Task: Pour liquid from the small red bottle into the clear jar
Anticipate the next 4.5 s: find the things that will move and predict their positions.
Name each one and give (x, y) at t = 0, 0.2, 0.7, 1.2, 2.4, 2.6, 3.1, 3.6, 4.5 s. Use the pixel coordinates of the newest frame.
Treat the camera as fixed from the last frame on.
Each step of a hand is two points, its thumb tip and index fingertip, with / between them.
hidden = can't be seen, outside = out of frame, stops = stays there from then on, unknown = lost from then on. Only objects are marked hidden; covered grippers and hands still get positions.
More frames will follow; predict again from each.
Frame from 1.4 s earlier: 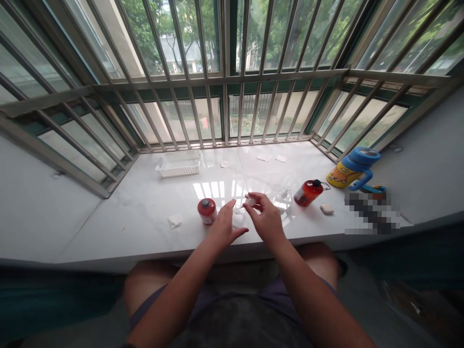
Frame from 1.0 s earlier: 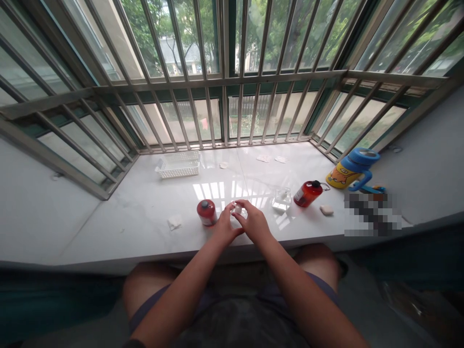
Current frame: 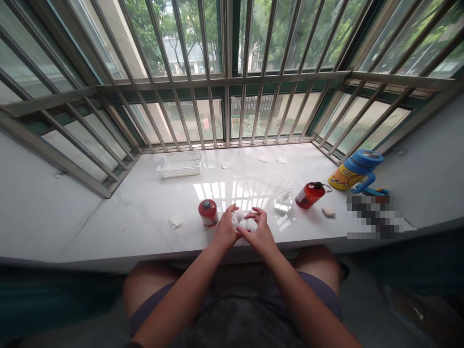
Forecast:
red bottle with white label: (208, 213) (208, 213) (208, 213) (208, 213) (208, 213) (210, 209) (252, 210) stops
clear square jar: (283, 202) (283, 202) (283, 202) (283, 202) (283, 202) (283, 202) (281, 203) (237, 190) (237, 190)
clear square jar: (244, 223) (243, 223) (242, 224) (243, 224) (283, 225) (301, 220) (294, 202) (287, 185) (287, 185)
white pump top with tube: (241, 217) (240, 216) (240, 217) (241, 218) (287, 221) (306, 217) hidden hidden hidden
left hand: (245, 230)/(235, 205) (246, 230)/(235, 205) (245, 229)/(236, 206) (245, 230)/(236, 206) (214, 218)/(201, 198) (219, 215)/(211, 198) (258, 216)/(254, 199) stops
right hand: (238, 228)/(252, 210) (239, 228)/(253, 209) (237, 231)/(251, 209) (239, 227)/(252, 212) (279, 224)/(288, 213) (299, 219)/(311, 212) (286, 196)/(291, 185) (250, 184)/(250, 176) (277, 195)/(281, 186)

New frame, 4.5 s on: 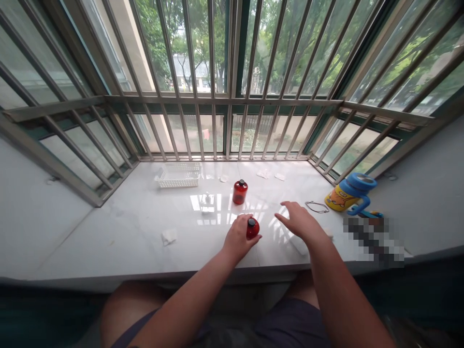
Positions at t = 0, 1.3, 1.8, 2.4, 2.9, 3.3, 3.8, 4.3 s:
red bottle with white label: (252, 228) (268, 199) stops
small red bottle: (239, 192) (230, 194) (252, 235) (254, 235) stops
clear square jar: (207, 205) (210, 206) (199, 231) stops
white pump top with tube: (207, 198) (209, 197) (200, 224) (200, 225) (198, 225) stops
small black bottle cap: (241, 183) (234, 184) (259, 226) stops
left hand: (259, 237)/(253, 216) (213, 197)/(209, 191) (201, 228)/(204, 221) (209, 228)/(204, 220) (209, 228)/(202, 221) (208, 227)/(203, 220) (205, 227)/(198, 226) (204, 229)/(196, 224)
right hand: (276, 213)/(280, 204) (228, 183)/(229, 184) (254, 227)/(255, 224) (248, 232)/(256, 222) stops

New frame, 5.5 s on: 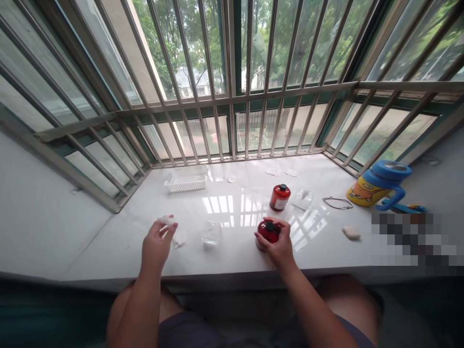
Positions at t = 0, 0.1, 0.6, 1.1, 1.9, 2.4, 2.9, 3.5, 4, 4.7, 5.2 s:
small red bottle: (267, 234) (266, 234) (266, 234) (268, 232) (268, 233) (267, 232) (265, 232) (266, 229) (263, 230) (253, 236) (246, 249)
clear square jar: (211, 235) (211, 235) (211, 235) (211, 235) (211, 235) (211, 235) (211, 234) (261, 258) (300, 250) (291, 254) (285, 256)
white pump top with tube: (166, 222) (170, 228) (187, 235) (183, 235) stops
small black bottle cap: (270, 226) (269, 226) (269, 225) (270, 225) (195, 217) (209, 216) stops
left hand: (174, 224)/(172, 219) (177, 230)/(174, 226) (189, 236)/(187, 223) (267, 237)/(267, 219) (190, 221)/(195, 213) (200, 218)/(202, 213) (220, 240)/(209, 225) (279, 289)/(261, 237) (270, 247)/(266, 210) (262, 252)/(257, 224) (260, 274)/(246, 238)
right hand: (258, 233)/(271, 221) (257, 233)/(268, 221) (258, 233)/(266, 220) (258, 234)/(273, 217) (257, 233)/(270, 222) (258, 234)/(269, 223) (256, 239)/(268, 215) (251, 280)/(267, 235) (289, 259)/(303, 236) (283, 267)/(296, 239) (278, 267)/(290, 243)

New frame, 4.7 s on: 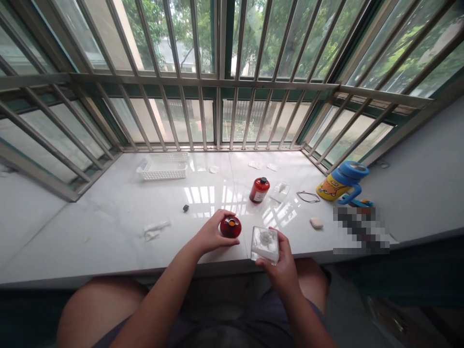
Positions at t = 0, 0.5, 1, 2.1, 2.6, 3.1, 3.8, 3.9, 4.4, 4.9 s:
small red bottle: (230, 228) (222, 241) (227, 248) (224, 247) stops
clear square jar: (265, 245) (258, 247) (251, 251) (248, 248) stops
left hand: (238, 243)/(235, 216) (234, 264)/(223, 229) (238, 268)/(232, 235) (235, 266)/(229, 235) (234, 265)/(228, 235) (234, 265)/(228, 234) stops
right hand: (256, 257)/(270, 231) (252, 257)/(264, 234) (246, 262)/(253, 236) (247, 257)/(245, 231) (247, 256)/(244, 230) stops

